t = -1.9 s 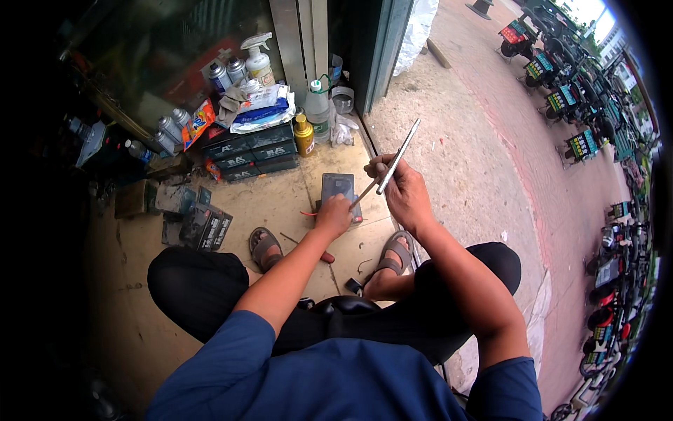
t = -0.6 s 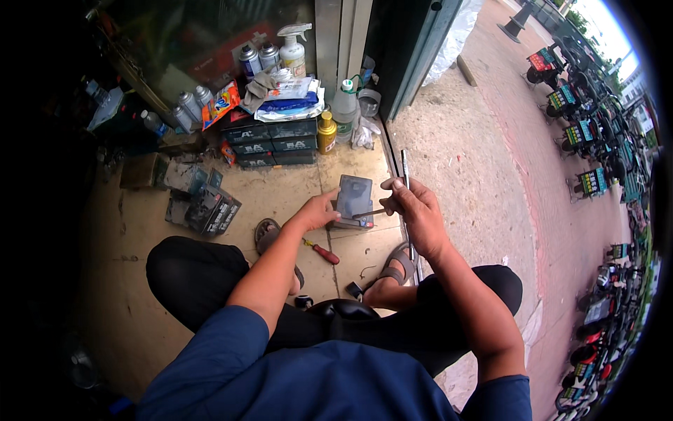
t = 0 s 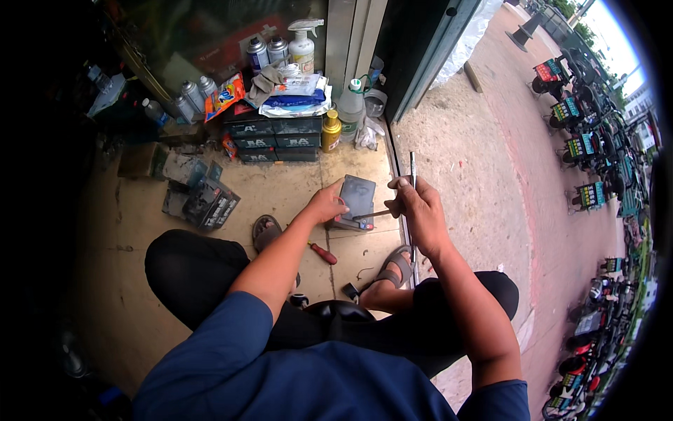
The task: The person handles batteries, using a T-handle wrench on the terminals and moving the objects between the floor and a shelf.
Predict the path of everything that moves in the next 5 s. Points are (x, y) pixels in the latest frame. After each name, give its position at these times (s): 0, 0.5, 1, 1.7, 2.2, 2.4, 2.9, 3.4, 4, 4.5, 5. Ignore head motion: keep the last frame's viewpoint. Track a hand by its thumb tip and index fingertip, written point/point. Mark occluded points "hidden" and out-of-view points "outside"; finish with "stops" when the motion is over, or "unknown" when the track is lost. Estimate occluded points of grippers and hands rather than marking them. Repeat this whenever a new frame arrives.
metal T-handle wrench: (393, 210) (375, 212) (365, 207) (327, 185) (340, 202) (344, 201) (346, 199) (348, 192) (349, 187) (359, 191) (367, 201)
left hand: (346, 210)/(342, 180) (350, 202)/(349, 191) (351, 204)/(346, 197) (345, 194)/(343, 188) (336, 199)/(336, 192) (322, 195)/(322, 193) (338, 216)/(334, 207) (337, 209)/(331, 209) (337, 204)/(329, 206) (344, 207)/(337, 205) (343, 218)/(335, 211)
right hand: (401, 181)/(390, 190) (393, 186)/(381, 195) (370, 184)/(363, 190) (328, 190)/(326, 182) (329, 206)/(332, 172) (337, 202)/(337, 190) (334, 200)/(337, 179) (331, 197)/(335, 179) (338, 190)/(339, 184) (348, 191)/(349, 183) (353, 192)/(353, 186)

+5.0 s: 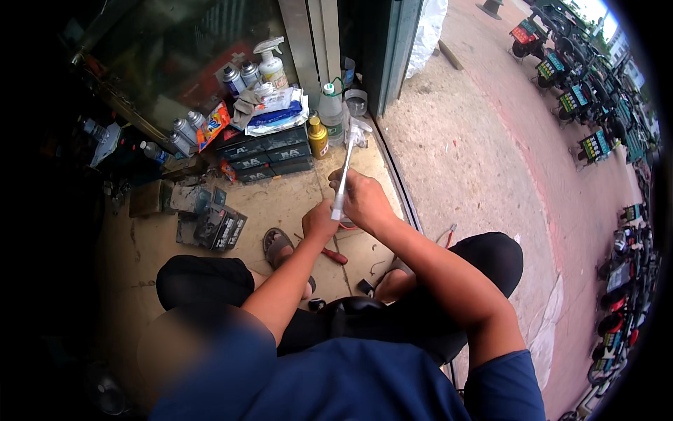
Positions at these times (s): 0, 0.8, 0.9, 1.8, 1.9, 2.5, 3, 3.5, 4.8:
metal T-handle wrench: (342, 189) (404, 148) (425, 140) (441, 175) (423, 156) stops
red-handled screwdriver: (330, 254) (330, 254) (330, 254) (330, 254) (330, 254) (324, 257) (443, 221) (443, 227) hidden
short red wire: (346, 226) (313, 201) (303, 185) (249, 170) (234, 178) (218, 168) (222, 176) (217, 179) hidden
left hand: (343, 217)/(334, 212) (312, 188)/(314, 187) (299, 174)/(302, 171) (270, 134)/(283, 130) (254, 143)/(267, 139) (234, 133)/(249, 134) (242, 143)/(255, 146) (238, 145)/(246, 147) (156, 206)/(158, 201)
right hand: (339, 187)/(339, 182) (404, 133)/(400, 131) (429, 121)/(422, 119) (428, 189)/(433, 189) (408, 215)/(415, 214) (329, 265)/(341, 265) (447, 243)/(451, 245) (440, 239)/(443, 246) (362, 150)/(359, 150)

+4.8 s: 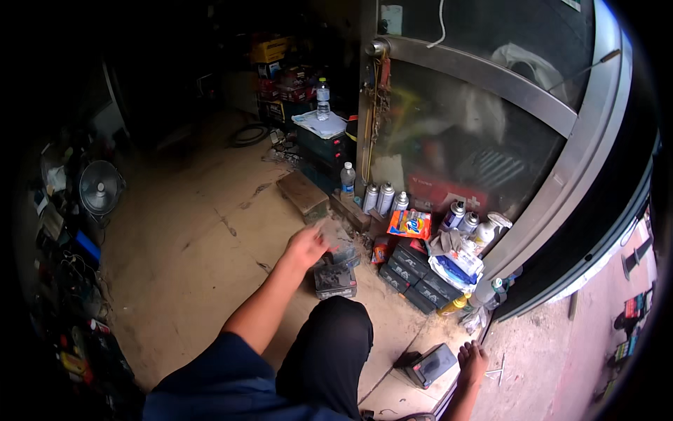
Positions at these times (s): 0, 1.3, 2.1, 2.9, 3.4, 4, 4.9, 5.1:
gray-topped black battery: (431, 365) (431, 365) (429, 361) (430, 364) (441, 370) (382, 303) (262, 145) (250, 132)
black battery with white lettering: (335, 282) (335, 282) (337, 282) (337, 286) (329, 303) (236, 297) (95, 256) (100, 228)
left hand: (322, 225)/(328, 224) (303, 311)/(298, 295) (332, 294)/(334, 260) (331, 303)/(327, 272) (322, 323)/(311, 298) (160, 374)/(146, 358) (128, 239)/(120, 253) (124, 224)/(117, 238)
right hand: (474, 342)/(472, 340) (453, 360)/(471, 371) (414, 379)/(449, 365) (414, 385)/(446, 366) (430, 384)/(453, 373) (500, 383)/(504, 368) (252, 162)/(295, 157) (238, 146)/(284, 141)

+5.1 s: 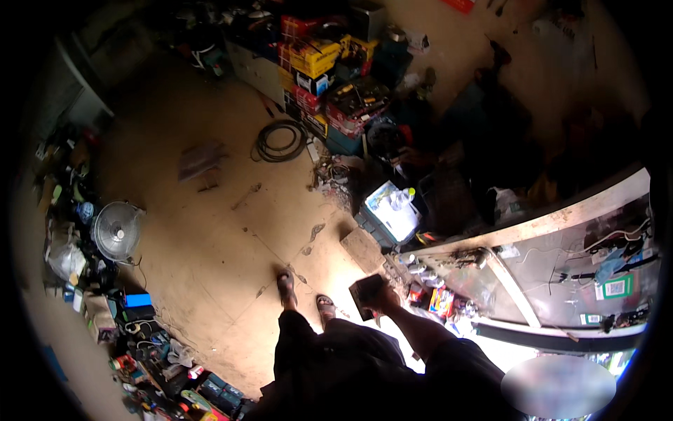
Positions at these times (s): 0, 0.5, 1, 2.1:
gray-topped black battery: (368, 296) (381, 266) (408, 227) (406, 227)
black battery with white lettering: (262, 380) (216, 327) (287, 223) (376, 206)
left hand: (281, 368)/(266, 369) (228, 324)/(213, 321) (300, 229)/(289, 210) (382, 221)/(371, 203)
right hand: (360, 307)/(385, 283) (375, 267)/(391, 273) (398, 225)/(419, 235) (391, 227)/(415, 234)

